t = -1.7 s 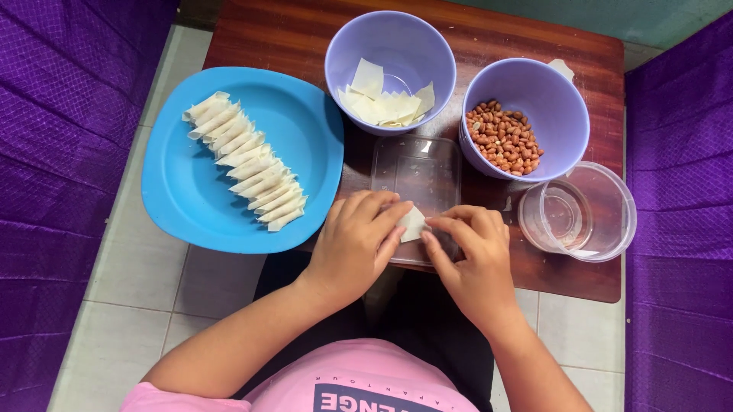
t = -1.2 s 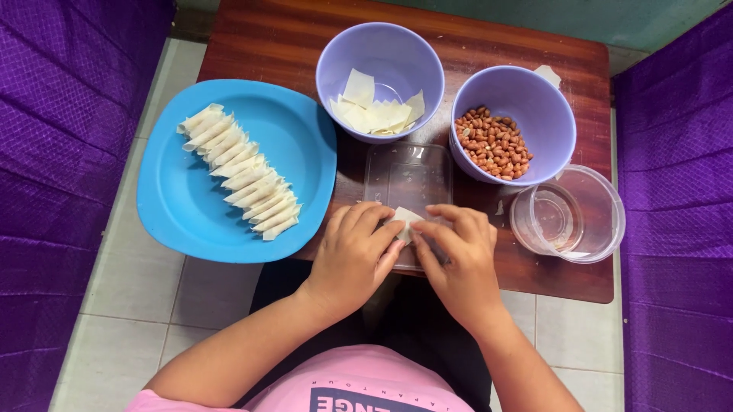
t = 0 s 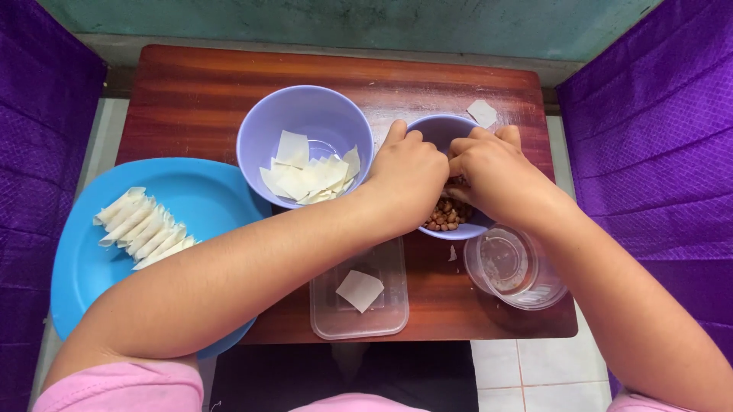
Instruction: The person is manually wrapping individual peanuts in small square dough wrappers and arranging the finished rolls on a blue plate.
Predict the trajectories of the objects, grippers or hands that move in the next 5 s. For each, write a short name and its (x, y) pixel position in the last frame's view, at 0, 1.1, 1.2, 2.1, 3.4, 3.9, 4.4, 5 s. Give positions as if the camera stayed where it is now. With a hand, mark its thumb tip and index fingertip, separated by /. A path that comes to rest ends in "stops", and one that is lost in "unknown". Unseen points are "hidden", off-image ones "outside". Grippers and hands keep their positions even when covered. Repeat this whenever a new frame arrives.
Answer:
left hand: (426, 184)/(424, 182) (421, 166)/(428, 175) (426, 173)/(429, 185) (353, 288)/(356, 284) (353, 305)/(353, 302) (351, 306)/(355, 299) (355, 306)/(352, 303) (352, 305)/(347, 304)
right hand: (451, 198)/(450, 187) (444, 188)/(442, 185) (446, 195)/(451, 190) (363, 304)/(363, 298) stops

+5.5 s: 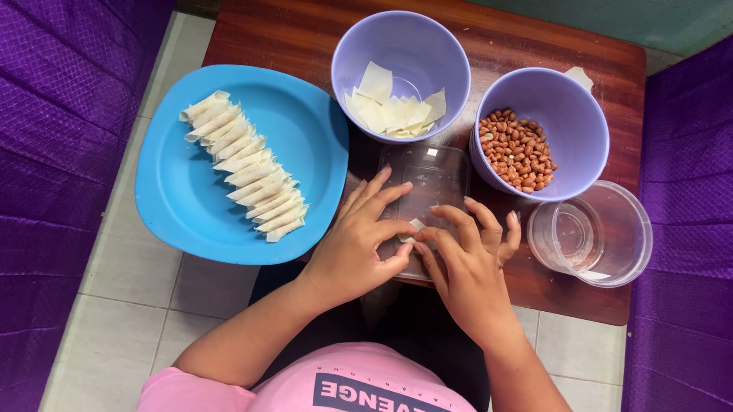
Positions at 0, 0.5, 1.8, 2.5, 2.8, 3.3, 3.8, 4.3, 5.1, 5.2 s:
small square dough wrapper: (413, 230) (423, 234) (413, 229) (416, 251) (416, 253) (417, 252) (442, 253) stops
clear rectangular plastic lid: (421, 208) (421, 208) (421, 208) (422, 230) (431, 225) stops
left hand: (406, 242)/(415, 237) (409, 243)/(406, 241) (409, 238)/(409, 229) (410, 260)/(413, 253) (409, 260)/(408, 259) (409, 261)/(410, 259) (425, 257)/(424, 253) (424, 255)/(425, 250) stops
right hand: (421, 246)/(421, 241) (422, 245)/(425, 236) (418, 239)/(422, 234) (423, 264)/(419, 257) (420, 267)/(421, 260) (423, 265)/(423, 256) (551, 283)/(557, 263) (554, 257)/(567, 255) (563, 279)/(570, 251) (513, 280)/(515, 253)

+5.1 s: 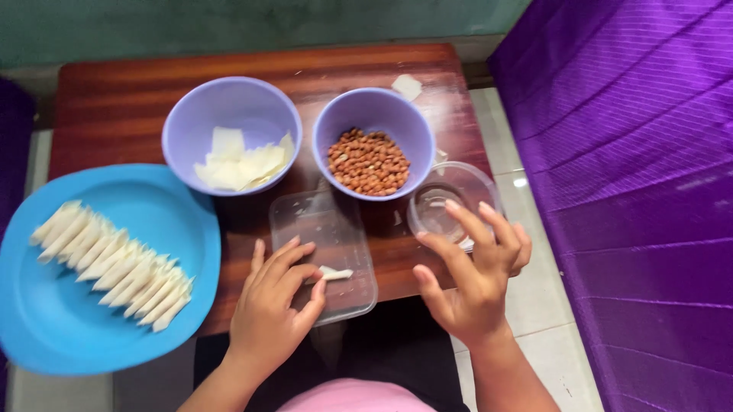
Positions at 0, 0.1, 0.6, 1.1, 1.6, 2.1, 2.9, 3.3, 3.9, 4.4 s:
small square dough wrapper: (334, 274) (334, 275) (318, 277) (316, 280) (322, 278) (323, 280) (315, 278) (314, 275) (320, 274) (321, 273)
right hand: (417, 266)/(421, 239) (380, 283)/(378, 258) (335, 287)/(320, 274) (330, 294)/(318, 278) (333, 290)/(326, 278) (326, 287)/(318, 272) (325, 278)/(324, 273) (324, 276)/(323, 271) (327, 274)/(327, 270) (321, 283)/(319, 264)

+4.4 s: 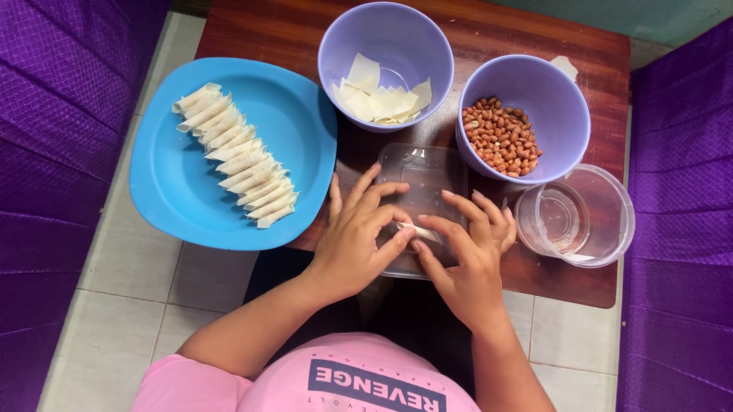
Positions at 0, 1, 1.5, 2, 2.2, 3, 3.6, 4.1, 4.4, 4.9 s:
small square dough wrapper: (419, 231) (402, 233) (389, 250) (313, 259) (268, 244) (227, 143) hidden hidden hidden hidden
left hand: (415, 232)/(406, 233) (415, 241)/(406, 233) (398, 259)/(394, 251) (306, 268)/(303, 260) (265, 254)/(260, 239) (224, 147)/(222, 140) (247, 146)/(238, 126) (357, 143)/(367, 148) (339, 162)/(354, 169) (366, 151)/(347, 129)
right hand: (414, 241)/(422, 222) (417, 246)/(418, 230) (414, 250)/(407, 247) (329, 262)/(317, 254) (285, 248)/(274, 239) (234, 139)/(235, 135) (337, 120)/(319, 99) (417, 142)/(407, 144) (412, 162)/(399, 154) (409, 149)/(401, 122)

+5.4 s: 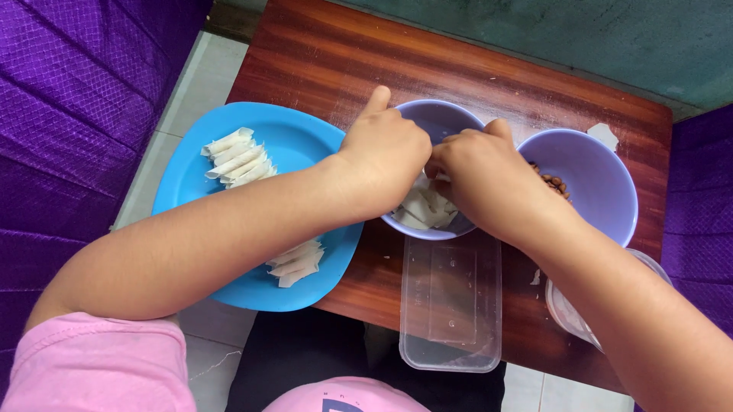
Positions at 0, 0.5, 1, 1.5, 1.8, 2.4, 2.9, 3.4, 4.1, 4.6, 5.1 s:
small square dough wrapper: hidden hidden hidden hidden hidden (446, 133) (452, 149) (471, 302) (453, 314) (452, 312) (446, 310)
left hand: (398, 167)/(400, 165) (445, 127)/(397, 158) (397, 127)/(391, 154) (386, 154)/(387, 169) (377, 142)/(401, 150) (409, 145)/(423, 151) (461, 156)/(456, 164) (474, 314)/(463, 316) (433, 322)/(444, 297) (436, 319)/(454, 294) (433, 322)/(450, 305)
right hand: (441, 193)/(440, 181) (466, 154)/(459, 153) (477, 165)/(453, 146) (408, 192)/(418, 176) (438, 157)/(431, 156) (458, 148)/(454, 170) (460, 157)/(464, 185) (486, 310)/(482, 313) (481, 335)/(474, 329) (469, 325)/(473, 311) (453, 329)/(459, 313)

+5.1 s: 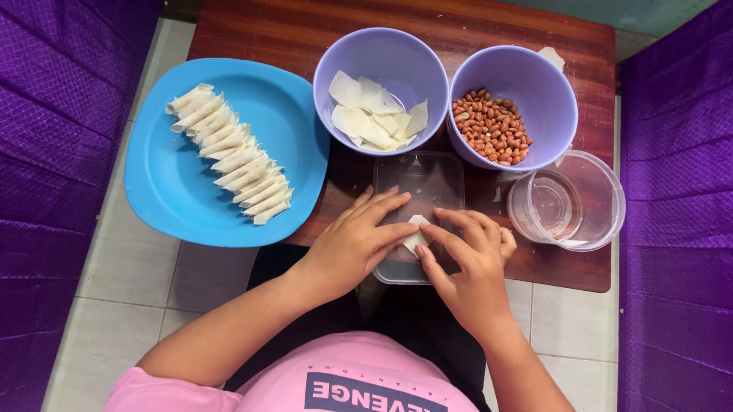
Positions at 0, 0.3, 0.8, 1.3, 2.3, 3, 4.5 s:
left hand: (403, 243)/(417, 227) (413, 247)/(414, 231) (459, 186)/(444, 184) (470, 122)/(469, 139) (461, 104)/(470, 118) (464, 112)/(467, 126) (478, 123)/(481, 123)
right hand: (420, 245)/(423, 228) (422, 242)/(419, 226) (524, 184)/(525, 163) (513, 141)/(502, 132) (555, 119)/(531, 110) (531, 135)/(514, 120) (516, 138)/(524, 133)

